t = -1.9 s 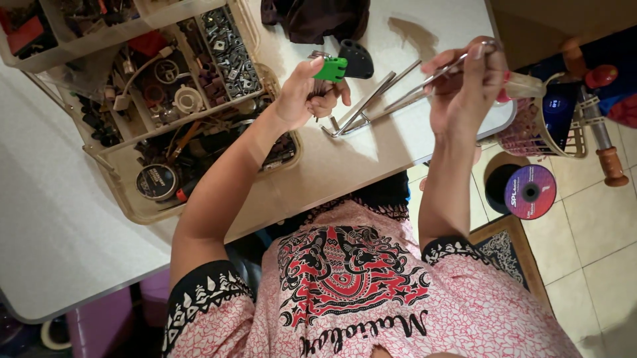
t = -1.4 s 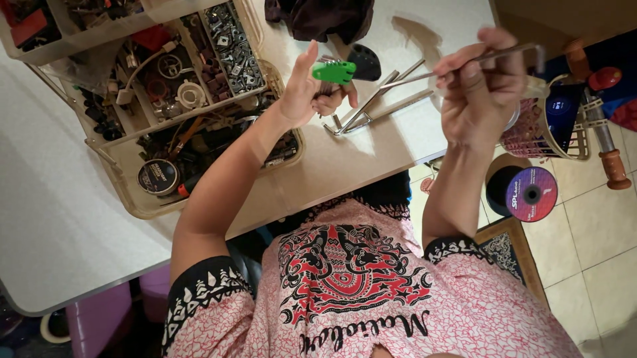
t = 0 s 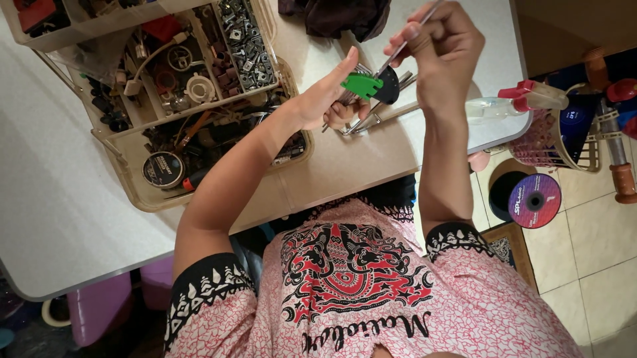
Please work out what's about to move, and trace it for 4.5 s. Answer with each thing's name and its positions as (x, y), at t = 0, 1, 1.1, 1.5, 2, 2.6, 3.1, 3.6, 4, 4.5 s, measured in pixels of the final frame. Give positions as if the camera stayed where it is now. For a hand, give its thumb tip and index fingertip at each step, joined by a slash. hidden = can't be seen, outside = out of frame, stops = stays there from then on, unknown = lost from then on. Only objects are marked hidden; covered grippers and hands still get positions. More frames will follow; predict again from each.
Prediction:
green and black hex key holder with keys: (367, 86) (364, 80) (364, 79) (362, 76) (360, 78) (360, 78) (368, 89) (368, 84) (369, 78) (377, 69)
thin silver hex key: (408, 38) (385, 44) (384, 45) (346, 100) (345, 100) (344, 101) hidden hidden hidden hidden
left hand: (350, 51)/(354, 119) (340, 43)/(350, 109) (340, 43)/(349, 108) (334, 40)/(348, 106) (336, 43)/(345, 108) (338, 42)/(344, 107) (350, 55)/(350, 114) (346, 51)/(350, 111) (349, 45)/(352, 107) (354, 54)/(373, 95)
right hand: (410, 20)/(413, 22) (384, 46)/outside (386, 48)/(396, 6) (373, 58)/(366, 52) (369, 65)/(365, 56) (369, 65)/(365, 60) (367, 78)/(367, 74) (369, 77)/(372, 58) (388, 93)/(391, 69) (394, 84)/(406, 63)

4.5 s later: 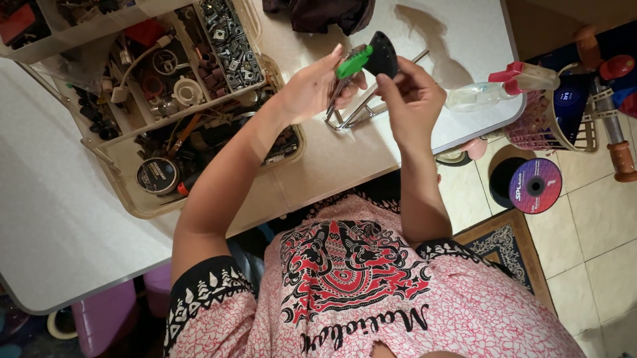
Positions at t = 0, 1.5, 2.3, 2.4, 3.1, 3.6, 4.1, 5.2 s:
green and black hex key holder with keys: (360, 63) (355, 75) (351, 65) (349, 65) (349, 65) (348, 67) (333, 64) (340, 64)
long silver hex key: (402, 70) (402, 70) (402, 70) (402, 70) (402, 70) (428, 68) (420, 88) (360, 82)
left hand: (336, 48)/(359, 89) (339, 53)/(362, 90) (334, 44)/(351, 94) (332, 43)/(350, 93) (331, 42)/(353, 89) (335, 51)/(347, 99) (357, 97)/(351, 80) (354, 92)/(357, 87)
right hand: (379, 77)/(390, 55) (373, 67)/(380, 74) (410, 109)/(409, 98) (405, 110)/(405, 100) (367, 108)/(374, 109) (405, 94)/(408, 93) (434, 81)/(435, 85) (364, 79)/(364, 57)

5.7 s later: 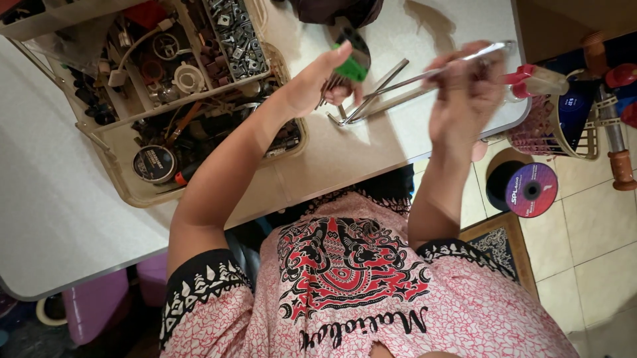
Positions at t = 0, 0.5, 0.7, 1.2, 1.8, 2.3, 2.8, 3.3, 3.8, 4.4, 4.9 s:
green and black hex key holder with keys: (350, 64) (352, 81) (352, 81) (360, 91) (365, 86) (360, 79) (353, 80) (356, 73) (359, 72) (354, 62) (354, 59)
long silver hex key: (438, 72) (452, 66) (453, 66) (436, 60) (431, 54) (397, 59) (373, 73) (365, 71) (346, 95) (342, 89) (342, 84)
left hand: (344, 50)/(351, 100) (349, 53)/(346, 102) (350, 52)/(349, 97) (364, 65)/(345, 107) (361, 53)/(350, 108) (352, 47)/(343, 101) (344, 46)/(344, 98) (344, 38)/(347, 98) (348, 40)/(344, 98) (336, 32)/(343, 91) (337, 28)/(346, 86)
right hand: (459, 62)/(469, 52) (488, 65)/(499, 62) (484, 63)/(499, 57) (440, 54)/(447, 53) (435, 49)/(505, 33) (397, 56)/(445, 31) (388, 84)/(424, 40) (366, 97)/(406, 27) (371, 95)/(384, 51) (399, 94)/(409, 63) (381, 103)/(369, 88)

